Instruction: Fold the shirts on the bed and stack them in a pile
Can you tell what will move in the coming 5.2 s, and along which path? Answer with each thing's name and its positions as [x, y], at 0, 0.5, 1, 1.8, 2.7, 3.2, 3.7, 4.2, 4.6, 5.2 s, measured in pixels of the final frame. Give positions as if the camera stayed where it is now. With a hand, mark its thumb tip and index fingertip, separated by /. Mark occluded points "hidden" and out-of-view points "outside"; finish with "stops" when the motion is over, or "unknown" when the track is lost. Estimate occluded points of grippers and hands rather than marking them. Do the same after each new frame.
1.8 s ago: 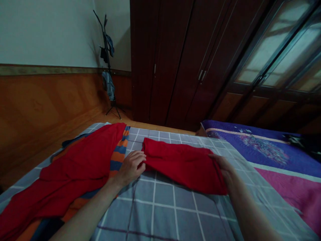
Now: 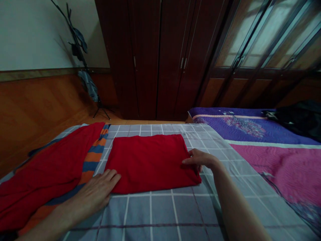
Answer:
folded red shirt: [151, 163] [153, 162] [154, 163] [149, 163] [153, 163] [153, 164] [153, 163] [145, 162] [123, 159] [119, 160]
left hand: [108, 192]/[121, 181] [133, 173]/[141, 175] [167, 149]/[164, 138] [177, 168]/[174, 150] [153, 143]/[153, 135] [130, 158]/[131, 145] [116, 171]/[119, 154] [101, 155]/[107, 148] [102, 155]/[109, 153] [105, 157]/[116, 149]
right hand: [183, 164]/[187, 164] [188, 168]/[192, 170] [188, 166]/[193, 170] [187, 165]/[190, 170] [189, 167]/[185, 165] [188, 166]/[188, 166] [184, 161]/[186, 162] [168, 152]/[170, 147] [115, 168]/[113, 162] [108, 175]/[105, 174]

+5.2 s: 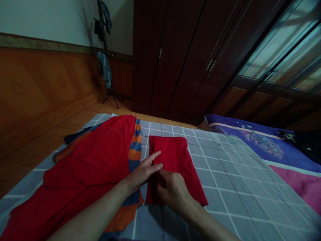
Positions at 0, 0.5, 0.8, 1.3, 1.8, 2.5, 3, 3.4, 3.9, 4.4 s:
left hand: [163, 164]/[161, 153] [160, 169]/[156, 152] [159, 177]/[159, 154] [158, 180]/[163, 157] [152, 178]/[159, 160] [172, 222]/[181, 194] [164, 218]/[182, 195] [165, 219]/[182, 195] [167, 223]/[182, 195] [166, 228]/[182, 197]
right hand: [162, 184]/[156, 180] [157, 195]/[149, 187] [201, 198]/[184, 175] [206, 205]/[194, 180] [206, 207]/[192, 189] [186, 145]/[184, 143] [180, 138]/[181, 137] [178, 139]/[181, 133] [157, 138]/[159, 137] [151, 135]/[153, 133]

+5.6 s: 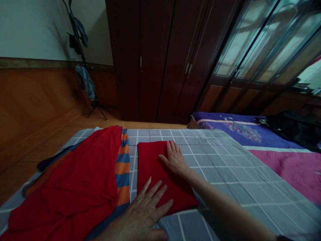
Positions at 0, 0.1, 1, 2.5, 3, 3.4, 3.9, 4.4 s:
folded red shirt: [160, 175] [162, 175] [165, 172] [159, 176] [168, 169] [185, 166] [261, 174] [247, 181]
left hand: [165, 240]/[175, 202] [164, 239]/[175, 202] [183, 197]/[184, 175] [148, 142]/[142, 147] unknown
right hand: [158, 155]/[166, 142] [159, 154]/[165, 143] [184, 207]/[180, 180] [191, 198]/[192, 191] [191, 202]/[194, 198] [218, 190]/[221, 188] [319, 196]/[320, 204] [299, 203]/[296, 203]

